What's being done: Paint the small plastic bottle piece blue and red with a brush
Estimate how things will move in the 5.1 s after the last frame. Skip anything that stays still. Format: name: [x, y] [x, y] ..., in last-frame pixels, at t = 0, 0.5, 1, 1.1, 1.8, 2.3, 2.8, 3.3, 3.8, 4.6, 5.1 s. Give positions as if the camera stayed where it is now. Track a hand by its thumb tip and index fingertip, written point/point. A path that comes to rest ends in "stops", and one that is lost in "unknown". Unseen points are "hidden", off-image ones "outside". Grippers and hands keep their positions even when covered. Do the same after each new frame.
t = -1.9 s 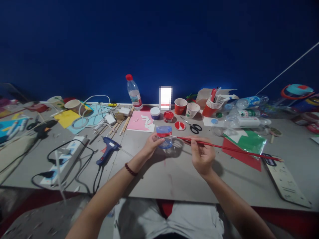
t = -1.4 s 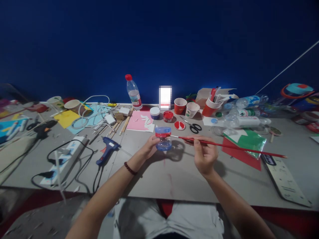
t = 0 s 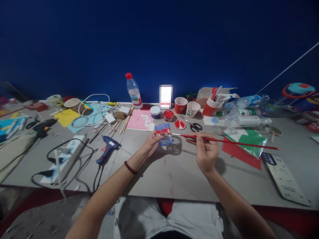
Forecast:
long red paintbrush: [223, 141] [219, 143] [223, 140] [219, 141] [221, 136] [216, 136] [223, 137] [233, 153] [234, 153] [225, 160] [223, 156]
left hand: [164, 136]/[167, 131] [166, 137]/[166, 130] [163, 134]/[166, 131] [163, 134]/[166, 131] [157, 133]/[166, 132] [157, 133]/[166, 133] [155, 132]/[165, 133] [164, 135]/[165, 131] [163, 133]/[164, 131] [168, 136]/[161, 131] [167, 136]/[161, 131]
right hand: [198, 137]/[198, 137] [191, 139]/[190, 137] [198, 135]/[198, 134] [195, 137]/[195, 136] [200, 133]/[199, 133] [200, 135]/[199, 135] [203, 133]/[202, 133] [196, 141]/[196, 138] [196, 140]/[196, 137] [187, 145]/[185, 142] [188, 144]/[186, 140]

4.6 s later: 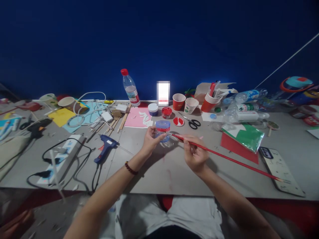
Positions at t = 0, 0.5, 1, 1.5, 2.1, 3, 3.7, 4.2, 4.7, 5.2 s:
painted plastic bottle piece: [162, 131] [162, 131] [162, 131] [161, 130] [161, 131] [156, 125] [161, 128] stops
long red paintbrush: [223, 156] [222, 152] [224, 146] [213, 158] [211, 160] [227, 155] [220, 146] [213, 137] [220, 133] [223, 154]
left hand: [166, 133]/[159, 128] [165, 133]/[159, 128] [164, 133]/[158, 128] [166, 135]/[155, 130] [165, 133]/[156, 129] [151, 123]/[159, 124] [162, 131]/[161, 128] [164, 132]/[162, 128] [161, 130]/[163, 127] [164, 131]/[162, 127]
right hand: [185, 142]/[183, 139] [186, 141]/[184, 137] [189, 136]/[189, 132] [180, 143]/[176, 139] [180, 142]/[176, 140] [191, 139]/[191, 136] [188, 139]/[187, 136] [188, 134]/[186, 133] [194, 130]/[192, 128] [186, 140]/[184, 136]

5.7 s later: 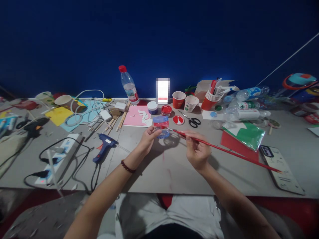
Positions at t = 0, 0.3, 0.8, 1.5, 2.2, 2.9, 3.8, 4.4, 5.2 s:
long red paintbrush: [223, 149] [227, 141] [227, 157] [229, 143] [235, 153] [235, 149] [221, 154] [207, 161] [212, 157]
left hand: [162, 130]/[162, 126] [160, 129]/[162, 126] [163, 131]/[163, 125] [158, 130]/[164, 127] [157, 129]/[164, 126] [154, 129]/[163, 125] [165, 132]/[157, 127] [163, 134]/[153, 127] [165, 131]/[157, 126]
right hand: [186, 139]/[184, 136] [193, 133]/[191, 130] [187, 139]/[185, 135] [193, 136]/[193, 133] [192, 138]/[192, 134] [194, 136]/[193, 132] [184, 141]/[182, 138] [177, 143]/[173, 141] [180, 140]/[177, 137]

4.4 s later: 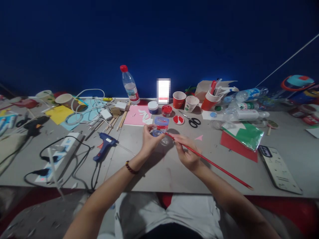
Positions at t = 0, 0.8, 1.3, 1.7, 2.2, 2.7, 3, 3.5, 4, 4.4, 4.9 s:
long red paintbrush: [207, 160] [212, 156] [208, 157] [214, 153] [209, 162] [212, 156] [219, 151] [220, 144] [227, 141] [220, 151] [220, 150]
right hand: [177, 143]/[173, 140] [181, 139]/[177, 136] [179, 141]/[175, 138] [184, 137]/[180, 134] [179, 141]/[176, 138] [181, 139]/[177, 136] [186, 137]/[184, 133] [186, 136]/[185, 133] [193, 133]/[193, 129] [185, 139]/[184, 135] [186, 137]/[185, 134]

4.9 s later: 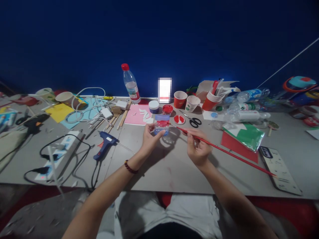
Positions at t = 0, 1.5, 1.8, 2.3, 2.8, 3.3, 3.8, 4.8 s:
long red paintbrush: [222, 150] [214, 153] [216, 152] [219, 151] [215, 148] [222, 148] [218, 146] [226, 146]
right hand: [188, 137]/[186, 133] [182, 141]/[180, 137] [184, 138]/[181, 135] [185, 138]/[184, 134] [183, 138]/[181, 134] [188, 137]/[188, 133] [187, 137]/[186, 133] [194, 136]/[194, 133]

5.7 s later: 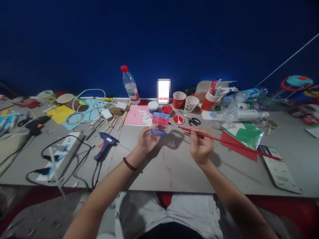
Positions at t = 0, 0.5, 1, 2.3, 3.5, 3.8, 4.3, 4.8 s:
long red paintbrush: [226, 141] [226, 145] [221, 141] [235, 134] [178, 88] [177, 91] stops
left hand: [152, 126]/[159, 123] [159, 126]/[160, 126] [160, 127]/[162, 126] [159, 126]/[157, 125] [155, 123]/[156, 124] stops
right hand: [192, 133]/[191, 130] [190, 136]/[190, 132] [190, 134]/[188, 131] [198, 128]/[197, 126] [172, 99]/[170, 102] [172, 99]/[170, 102] [170, 100]/[168, 103] [170, 100]/[167, 103]

